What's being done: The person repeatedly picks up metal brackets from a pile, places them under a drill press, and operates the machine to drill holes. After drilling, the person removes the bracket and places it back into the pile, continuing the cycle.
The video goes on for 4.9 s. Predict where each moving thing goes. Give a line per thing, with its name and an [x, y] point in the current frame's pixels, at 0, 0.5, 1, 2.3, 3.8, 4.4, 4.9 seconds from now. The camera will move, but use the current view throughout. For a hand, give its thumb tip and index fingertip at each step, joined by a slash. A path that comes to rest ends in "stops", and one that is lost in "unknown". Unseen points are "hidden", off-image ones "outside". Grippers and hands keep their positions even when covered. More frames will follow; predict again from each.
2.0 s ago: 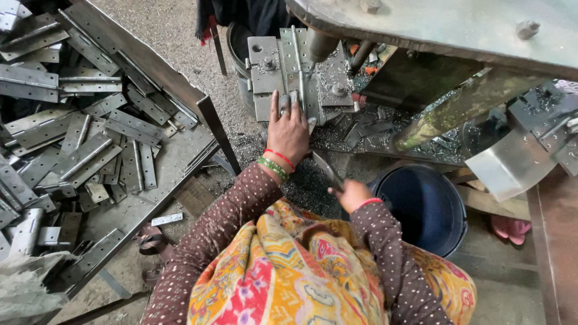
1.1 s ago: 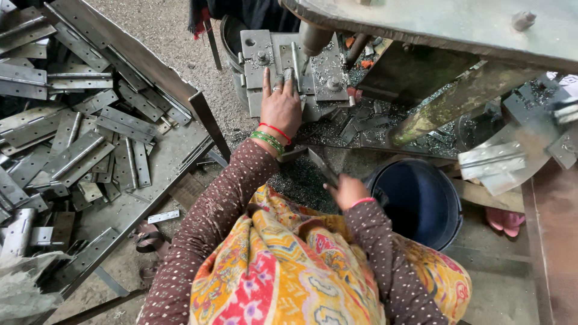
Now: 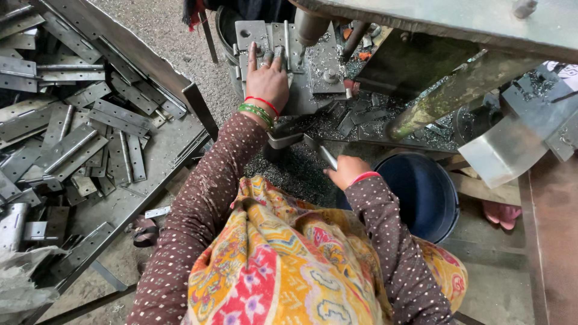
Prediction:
steel hinge bracket: [286, 47] [290, 49] [318, 117] [292, 84] [288, 60] [287, 46] [283, 40]
left hand: [281, 78]/[281, 75] [286, 79]/[285, 75] [308, 128]/[307, 121] [293, 113]/[289, 86] [288, 92]/[286, 80] [283, 79]/[282, 73] [247, 128]/[245, 107]
right hand: [329, 176]/[341, 174] [325, 181]/[339, 181] [351, 146]/[354, 150] [320, 182]/[332, 179] [322, 179]/[338, 176] [324, 172]/[341, 174] [328, 181]/[343, 181]

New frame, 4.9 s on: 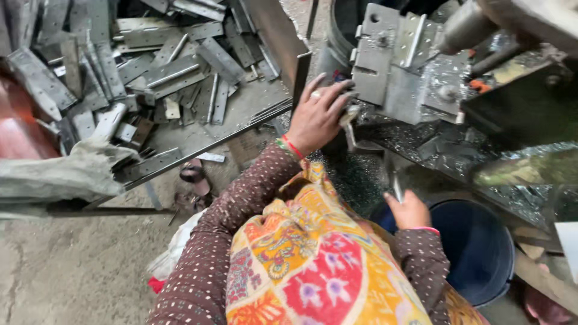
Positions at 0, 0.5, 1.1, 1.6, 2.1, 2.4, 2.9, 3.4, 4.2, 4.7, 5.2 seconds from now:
metal drill press lever: [393, 176] [394, 168] [392, 173] [387, 173] [393, 167] [382, 179] [388, 172] [391, 164] [385, 172] [390, 167] [391, 174]
steel hinge bracket: [213, 98] [211, 91] [228, 91] [324, 54] [409, 105] [410, 89] [407, 78] [411, 79] [418, 57] [415, 51] [421, 48]
left hand: [337, 113]/[346, 92] [215, 106]/[191, 87] [235, 107]/[211, 90] [321, 76]/[307, 40] [395, 133]/[393, 101] [395, 115]/[398, 87] [390, 101]/[393, 82] [398, 111]/[390, 91] [395, 93]/[394, 80] [388, 82]/[392, 72] [393, 77]/[389, 78]

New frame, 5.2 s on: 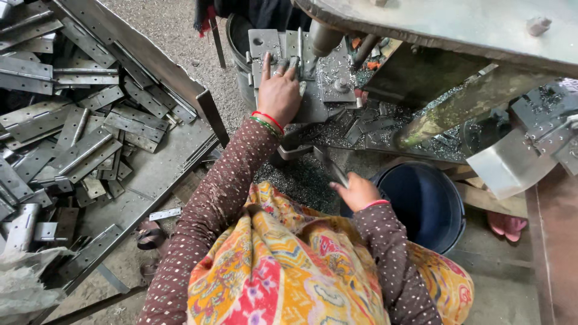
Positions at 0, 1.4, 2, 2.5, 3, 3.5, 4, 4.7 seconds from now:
steel hinge bracket: [300, 54] [305, 95] [300, 95] [301, 74] [298, 64] [295, 58] [301, 50] [301, 50]
left hand: [294, 84]/[292, 85] [311, 129]/[304, 112] [300, 122]/[297, 98] [296, 112]/[295, 100] [299, 90]/[298, 73] [294, 93]/[293, 86] [287, 116]/[285, 99] [116, 167]/[75, 151]
right hand: [332, 183]/[346, 186] [330, 181]/[349, 182] [325, 189]/[340, 188] [325, 195]/[338, 193] [326, 188]/[342, 189] [333, 183]/[351, 183] [334, 187]/[346, 187] [337, 181]/[355, 182]

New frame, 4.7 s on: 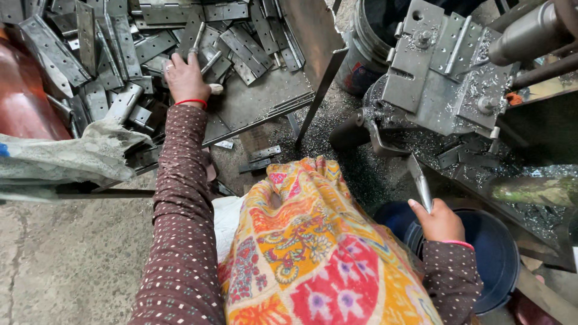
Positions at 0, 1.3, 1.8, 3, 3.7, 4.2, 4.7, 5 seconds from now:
metal drill press lever: [420, 181] [417, 188] [418, 184] [420, 193] [418, 187] [402, 194] [418, 187] [417, 187]
steel hinge bracket: [201, 70] hidden hidden [313, 68] [468, 120] [470, 88] [471, 114] [475, 104]
left hand: [213, 87]/[190, 56] [322, 76]/[315, 51] [213, 73]/[191, 56] [286, 66]/[278, 33] [429, 135]/[440, 101] [420, 112]/[427, 80] [414, 128]/[426, 106] [426, 121]/[438, 95]
right hand: [411, 202]/[427, 212] [409, 207]/[426, 218] [411, 206]/[428, 214] [411, 212]/[427, 222] [412, 211]/[426, 216] [394, 212]/[404, 221] [409, 212]/[422, 216] [408, 210]/[424, 215]

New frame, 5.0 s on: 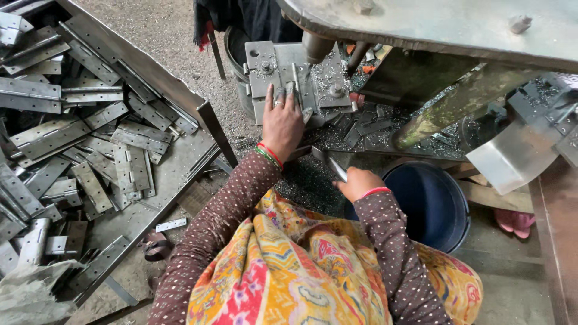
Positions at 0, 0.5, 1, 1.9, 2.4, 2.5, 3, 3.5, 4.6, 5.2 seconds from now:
metal drill press lever: [330, 163] [328, 165] [323, 177] [327, 169] [328, 159] [326, 162] [332, 163] [332, 165] [326, 172] [324, 174]
steel hinge bracket: [296, 88] [296, 87] [291, 85] [296, 70] [293, 61] [290, 58] [291, 63] [326, 116] [300, 95] [297, 94]
left hand: [297, 112]/[293, 89] [292, 114]/[290, 92] [292, 117]/[291, 101] [294, 99]/[294, 90] [286, 94]/[288, 89] [285, 84]/[285, 79] [289, 96]/[290, 91] [313, 129]/[313, 122] [305, 123]/[294, 95] [303, 124]/[294, 103]
right hand: [335, 185]/[350, 182] [335, 185]/[348, 183] [325, 193]/[337, 188] [331, 190]/[347, 190] [333, 181]/[349, 181] [331, 182]/[347, 179] [336, 179]/[352, 180] [348, 157]/[355, 157] [327, 186]/[342, 186] [326, 186]/[339, 185]

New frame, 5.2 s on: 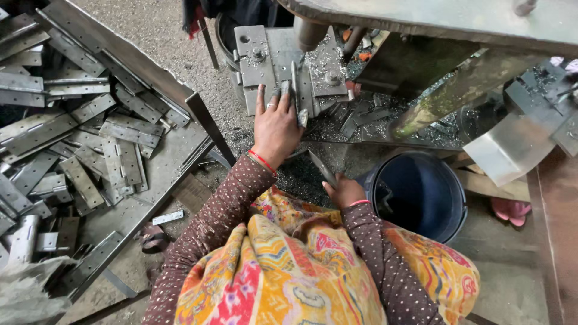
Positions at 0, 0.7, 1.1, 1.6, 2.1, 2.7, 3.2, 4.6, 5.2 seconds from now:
steel hinge bracket: [294, 88] [291, 72] [289, 76] [290, 71] [290, 65] [282, 51] [286, 47] stops
steel hinge bracket: [121, 163] [121, 163] [121, 163] [121, 163] [121, 163] [121, 163] [121, 163] [295, 98] [295, 92]
left hand: [301, 119]/[291, 98] [289, 108]/[286, 88] [289, 104]/[285, 82] [290, 102]/[286, 95] [288, 105]/[288, 91] [286, 97]/[284, 94] [126, 165]/[97, 163] [305, 133]/[307, 108] [295, 125]/[291, 110]

